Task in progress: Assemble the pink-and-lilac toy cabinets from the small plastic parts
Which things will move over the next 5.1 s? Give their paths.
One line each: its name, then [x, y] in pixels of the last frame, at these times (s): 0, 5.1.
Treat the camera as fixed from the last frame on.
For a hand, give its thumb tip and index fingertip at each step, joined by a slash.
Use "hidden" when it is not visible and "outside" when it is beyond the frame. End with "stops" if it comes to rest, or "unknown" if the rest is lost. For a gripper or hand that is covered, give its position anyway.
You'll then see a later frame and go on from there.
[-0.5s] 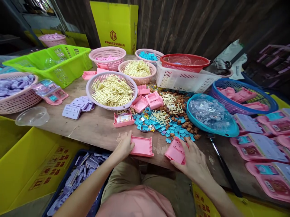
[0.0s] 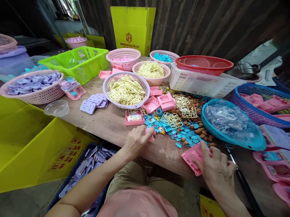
pink cabinet half, flat panel: [149, 135] [161, 144]
pink cabinet half, with recesses: [194, 158] [172, 137]
left hand: [147, 135]/[153, 128] [170, 153]/[159, 137]

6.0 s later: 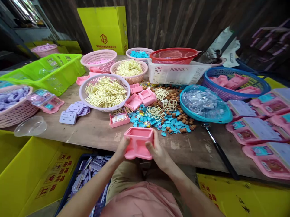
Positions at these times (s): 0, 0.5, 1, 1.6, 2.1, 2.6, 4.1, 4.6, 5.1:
pink cabinet half, flat panel: [139, 135] [126, 140] [129, 140] [129, 141] [129, 140] [126, 142] [119, 139] [109, 129] [84, 133]
pink cabinet half, with recesses: [139, 148] [129, 134] [132, 134] [132, 135] [132, 133] [127, 133] [119, 128] [107, 138] [86, 125]
small black-handled hammer: [219, 151] [217, 145] [158, 142] [152, 141] [145, 150] [160, 145] [172, 127] hidden hidden
left hand: [127, 134]/[136, 132] [132, 123]/[130, 130] [134, 131]/[128, 129] [133, 130]/[127, 129] [133, 130]/[127, 128] [133, 133]/[133, 119] [117, 150]/[113, 126] [95, 126]/[107, 127] [77, 127]/[84, 127]
right hand: [150, 138]/[152, 127] [214, 144]/[211, 146] [157, 146]/[152, 143] [155, 146]/[149, 139] [151, 154]/[143, 147] [162, 146]/[156, 140] [171, 135]/[167, 129] unknown

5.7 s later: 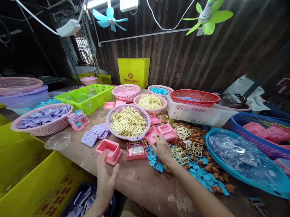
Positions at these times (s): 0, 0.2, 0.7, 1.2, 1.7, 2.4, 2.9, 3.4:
pink cabinet half, flat panel: [152, 134] [152, 134] [154, 134] [152, 186] [148, 186] [153, 192] stops
pink cabinet half, with recesses: [167, 133] [166, 131] [168, 128] [197, 191] [170, 196] [169, 199] [172, 197] hidden
left hand: [116, 162]/[108, 151] [139, 155]/[144, 148] [151, 140]/[153, 141] [146, 166]/[144, 174] [152, 185]/[140, 163] [159, 214]/[153, 159] [158, 206]/[152, 157] [160, 207]/[152, 158]
right hand: [154, 141]/[154, 137] [166, 134]/[165, 128] [171, 135]/[165, 130] [204, 201]/[186, 169] [172, 196]/[162, 180] outside/[175, 170] outside/[174, 168] unknown

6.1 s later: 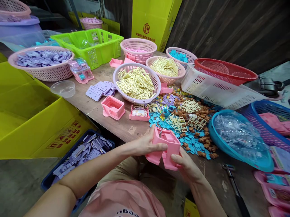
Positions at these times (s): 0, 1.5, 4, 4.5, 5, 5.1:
pink cabinet half, flat panel: [156, 148] [164, 149] [179, 140] [173, 139] [173, 146] [169, 155]
pink cabinet half, with recesses: [172, 151] [177, 152] [176, 160] [169, 156] [171, 168] [171, 174]
left hand: [170, 148]/[164, 129] [175, 139]/[161, 127] [171, 171]/[168, 135] unknown
right hand: [171, 154]/[164, 134] [177, 150]/[168, 136] [191, 166]/[188, 133] [177, 161]/[181, 137] [168, 147]/[164, 134] [164, 139]/[159, 138]

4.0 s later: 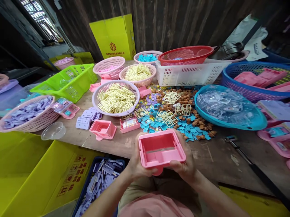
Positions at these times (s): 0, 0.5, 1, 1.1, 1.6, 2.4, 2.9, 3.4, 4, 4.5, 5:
pink cabinet half, flat panel: [159, 138] [153, 141] [157, 147] [157, 157] [156, 148] [140, 138] [140, 139] [155, 143] [161, 147] [141, 135] [134, 138]
pink cabinet half, with recesses: [162, 159] [154, 158] [159, 169] [163, 175] [154, 167] [149, 152] [148, 151] [158, 163] [162, 167] [143, 152] [143, 150]
right hand: [172, 161]/[167, 128] [159, 161]/[162, 134] [151, 150]/[145, 138] [148, 143]/[145, 143] [155, 153]/[149, 128] [146, 164]/[157, 137] [144, 163]/[155, 136] [173, 160]/[164, 136] [162, 152]/[163, 146] [145, 161]/[154, 134] [140, 161]/[150, 135]

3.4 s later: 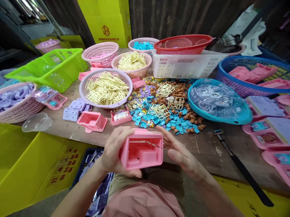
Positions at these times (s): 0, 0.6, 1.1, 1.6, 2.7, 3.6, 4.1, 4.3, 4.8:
small black-handled hammer: [238, 164] [238, 164] [238, 164] [238, 164] [238, 164] [238, 164] [183, 148] [166, 143] [158, 134]
pink cabinet half, flat panel: [142, 136] [149, 140] [129, 128] [122, 131] [130, 135] [128, 141] [134, 139] stops
pink cabinet half, with recesses: [143, 157] [149, 160] [130, 145] [131, 143] [142, 137] [131, 135] [136, 133] stops
left hand: [136, 176]/[131, 134] [148, 178]/[148, 141] [107, 141]/[115, 125] [97, 143]/[120, 128] [126, 132]/[139, 132] [128, 123]/[130, 127] [135, 130]/[129, 124] [134, 132]/[129, 120] [133, 132]/[128, 119]
right hand: [159, 153]/[153, 130] [150, 145]/[151, 139] [130, 155]/[143, 127] [126, 154]/[137, 128] [138, 133]/[144, 123] [181, 138]/[184, 128] unknown

